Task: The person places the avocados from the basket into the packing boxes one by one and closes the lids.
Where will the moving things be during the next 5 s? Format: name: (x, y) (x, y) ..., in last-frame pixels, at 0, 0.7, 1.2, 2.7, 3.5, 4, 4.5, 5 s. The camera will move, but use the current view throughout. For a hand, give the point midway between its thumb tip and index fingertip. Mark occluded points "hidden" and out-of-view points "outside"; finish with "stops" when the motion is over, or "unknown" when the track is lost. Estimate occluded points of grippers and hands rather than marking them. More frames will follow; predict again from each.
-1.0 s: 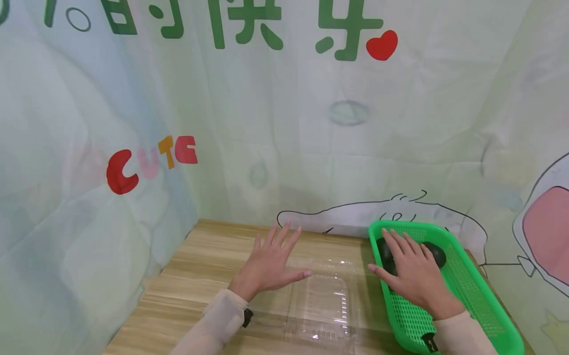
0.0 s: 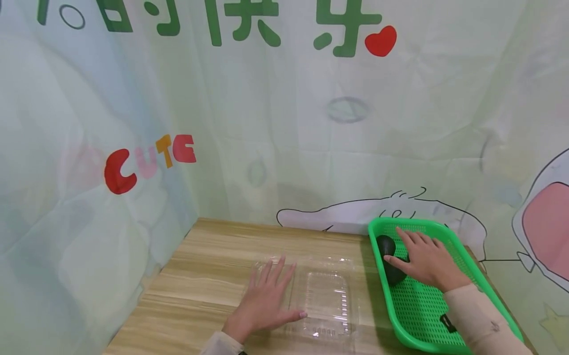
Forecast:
left hand: (291, 284) (288, 297) unknown
right hand: (378, 242) (371, 248) (376, 255) unknown

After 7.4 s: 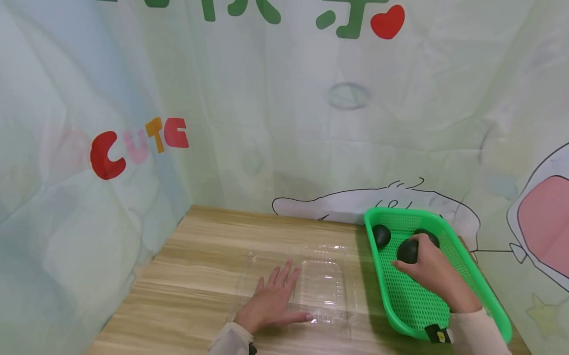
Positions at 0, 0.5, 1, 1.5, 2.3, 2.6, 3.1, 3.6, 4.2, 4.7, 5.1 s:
dark green avocado: (409, 251) (417, 257) (417, 265) (405, 270) (363, 278) (346, 280) (328, 286) (319, 291) (313, 292) (308, 296) (309, 297)
right hand: (390, 249) (395, 250) (397, 256) (386, 263) (346, 272) (329, 275) (311, 281) (304, 286) (299, 287) stops

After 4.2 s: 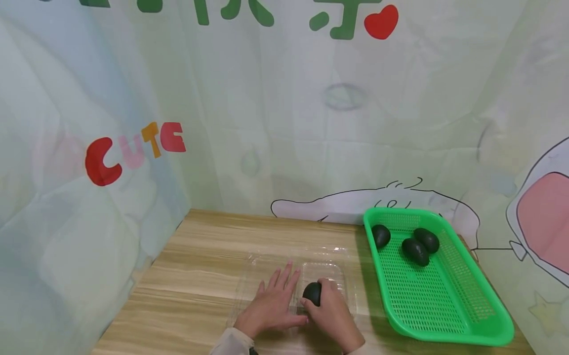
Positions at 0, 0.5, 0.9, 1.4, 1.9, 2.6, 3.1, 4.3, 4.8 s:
right hand: (299, 289) (296, 290) (298, 288) (306, 286) (329, 273) (370, 245) (382, 236) (394, 237) (394, 242)

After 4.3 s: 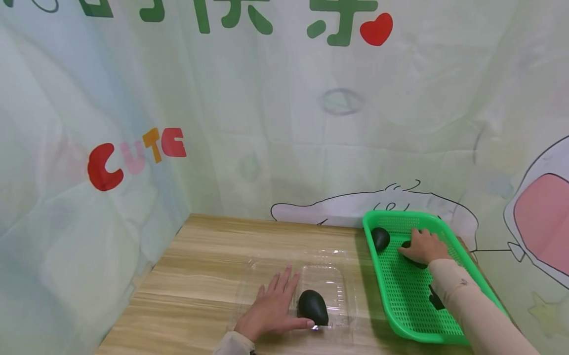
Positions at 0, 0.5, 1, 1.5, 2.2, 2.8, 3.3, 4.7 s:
dark green avocado: (412, 252) (410, 251) (408, 251) (405, 252) (405, 252) (405, 252) (406, 248) (412, 237)
right hand: (394, 239) (394, 244) (392, 247) (389, 249) (387, 250) (387, 250) (389, 248) (394, 236)

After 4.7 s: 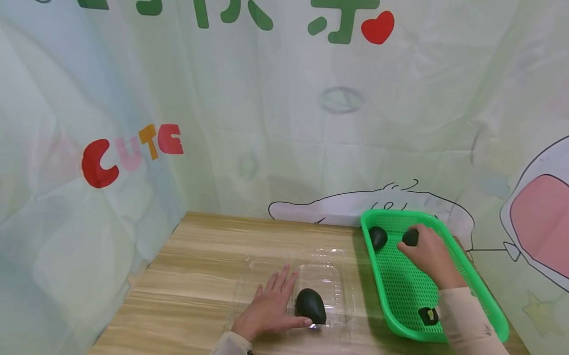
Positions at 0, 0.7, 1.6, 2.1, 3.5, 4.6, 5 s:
dark green avocado: (412, 238) (416, 250) (403, 266) (390, 279) (339, 286) (329, 294) (330, 296)
right hand: (392, 236) (396, 243) (384, 258) (369, 269) (321, 280) (310, 285) (311, 283)

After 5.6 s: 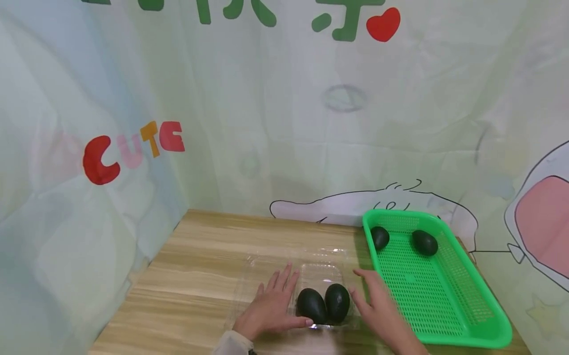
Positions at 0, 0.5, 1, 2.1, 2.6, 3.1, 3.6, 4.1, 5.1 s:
dark green avocado: (424, 242) (424, 242) (424, 242) (419, 239) (417, 243) (418, 244) (419, 245) (420, 241) (412, 258)
right hand: (339, 275) (396, 250) (405, 238) (402, 238) (402, 242) (404, 244) (404, 244) (402, 239) (394, 251)

